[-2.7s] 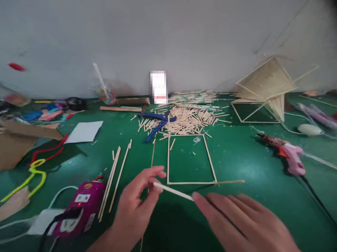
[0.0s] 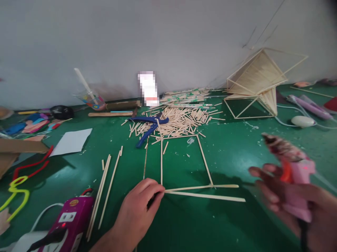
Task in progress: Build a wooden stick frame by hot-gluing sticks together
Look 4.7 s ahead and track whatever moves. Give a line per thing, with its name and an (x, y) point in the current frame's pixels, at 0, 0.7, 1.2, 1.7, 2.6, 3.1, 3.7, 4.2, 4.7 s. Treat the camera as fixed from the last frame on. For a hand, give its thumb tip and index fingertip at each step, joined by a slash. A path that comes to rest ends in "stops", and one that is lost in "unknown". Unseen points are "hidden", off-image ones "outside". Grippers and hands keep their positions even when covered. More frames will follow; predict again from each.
long wooden stick: (204, 196) (217, 211) (212, 206) (209, 201) (192, 243) (191, 248) (206, 220) (192, 211) (181, 223)
pink hot glue gun: (294, 172) (259, 186) (256, 189) (253, 192) (255, 201) (245, 193) (236, 185) (226, 161) (235, 181)
square wooden stick frame: (184, 163) (185, 166) (185, 168) (185, 171) (185, 176) (187, 188) (180, 165) (174, 156) (177, 166)
left hand: (161, 192)/(166, 193) (160, 201)/(167, 202) unknown
right hand: (277, 185)/(256, 173) (251, 199)/(234, 190) unknown

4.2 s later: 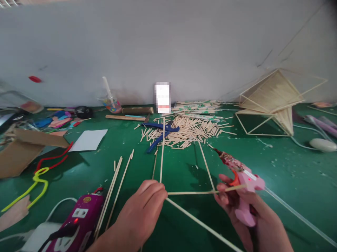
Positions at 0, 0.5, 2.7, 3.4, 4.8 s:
long wooden stick: (203, 225) (191, 235) (198, 237) (198, 168) (137, 150)
pink hot glue gun: (245, 178) (253, 197) hidden (244, 165) (261, 168)
square wooden stick frame: (185, 165) (188, 176) (191, 179) (186, 155) (194, 155)
left hand: (161, 197)/(170, 199) (162, 208)/(171, 210) (161, 209)/(170, 212) (160, 182)/(164, 180) (131, 204)/(140, 196)
right hand: (237, 186)/(225, 180) (231, 206)/(224, 203) unknown

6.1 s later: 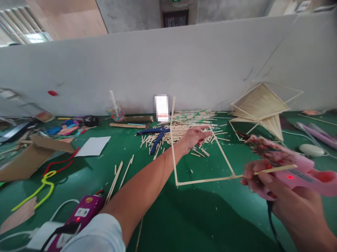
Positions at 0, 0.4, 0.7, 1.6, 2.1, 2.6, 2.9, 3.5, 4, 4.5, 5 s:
pink hot glue gun: (289, 168) (301, 168) (314, 170) (308, 172) (306, 170) (302, 167) (294, 168) (299, 171) (295, 171) (294, 169) (303, 173)
square wooden stick frame: (199, 153) (200, 155) (206, 148) (199, 162) (200, 165) (200, 166) (196, 166) (197, 168) (197, 165) stops
left hand: (213, 133)/(212, 129) (185, 123)/(184, 122) (158, 108)/(157, 108) (180, 150)/(179, 150) (192, 147)/(192, 143) (201, 146)/(203, 141) (196, 142)/(197, 136) (207, 151)/(208, 146) (207, 152)/(210, 147) (206, 149)/(208, 144) (189, 145)/(189, 140)
right hand: (258, 173)/(256, 173) (267, 171)/(266, 172) (276, 172)/(277, 169) (274, 174)/(271, 172) (271, 172)/(269, 170) (269, 173)/(265, 171) (263, 172)/(261, 175) (265, 174)/(264, 175) (262, 173)/(261, 174) (262, 174)/(261, 175) (268, 175)/(265, 175)

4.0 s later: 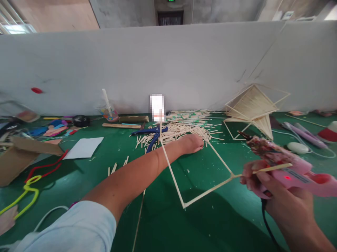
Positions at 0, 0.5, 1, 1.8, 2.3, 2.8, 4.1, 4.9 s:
long wooden stick: hidden hidden hidden (146, 166) (143, 163) (101, 149) (130, 173) (144, 166)
pink hot glue gun: (286, 168) (285, 166) (293, 169) (275, 171) (260, 168) (235, 176) (232, 208) (210, 179)
square wooden stick frame: (194, 165) (194, 164) (194, 165) (193, 168) (190, 176) (182, 181) (171, 191) (163, 172)
left hand: (202, 151)/(205, 146) (202, 149)/(203, 144) (185, 145)/(185, 140) (155, 173)/(148, 178) (133, 185)/(135, 186) (114, 174)/(113, 170) (137, 202)/(139, 198) (136, 199)/(141, 195)
right hand: (256, 171)/(255, 172) (256, 171)/(255, 173) (261, 172)/(259, 173) (250, 172)/(249, 170) (239, 177)/(237, 177) (220, 177)/(214, 164) (211, 208)/(207, 194) (191, 179)/(193, 182)

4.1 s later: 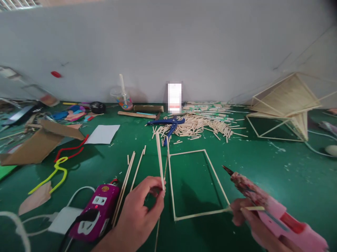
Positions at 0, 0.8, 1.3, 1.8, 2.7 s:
long wooden stick: (161, 162) (173, 158) (183, 168) (189, 167) (163, 160)
pink hot glue gun: (271, 210) (240, 176) (262, 192) (272, 200) (286, 192)
square wooden stick frame: (195, 183) (184, 164) (192, 174) (201, 167) (195, 160)
left hand: (161, 191)/(164, 187) (159, 187)/(164, 184) (163, 191)/(168, 190) (164, 189)/(170, 184) (172, 181)/(174, 182)
right hand: (246, 206)/(236, 191) (218, 174)/(216, 176) (236, 187)/(236, 180) (247, 193)/(242, 187) (275, 197)/(261, 198)

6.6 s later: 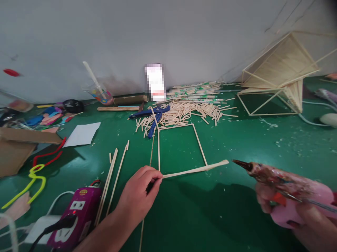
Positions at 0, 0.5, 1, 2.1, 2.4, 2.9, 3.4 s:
long wooden stick: (195, 170) (188, 161) (164, 150) (198, 168) (197, 165) stops
pink hot glue gun: hidden hidden (292, 184) (288, 180) stops

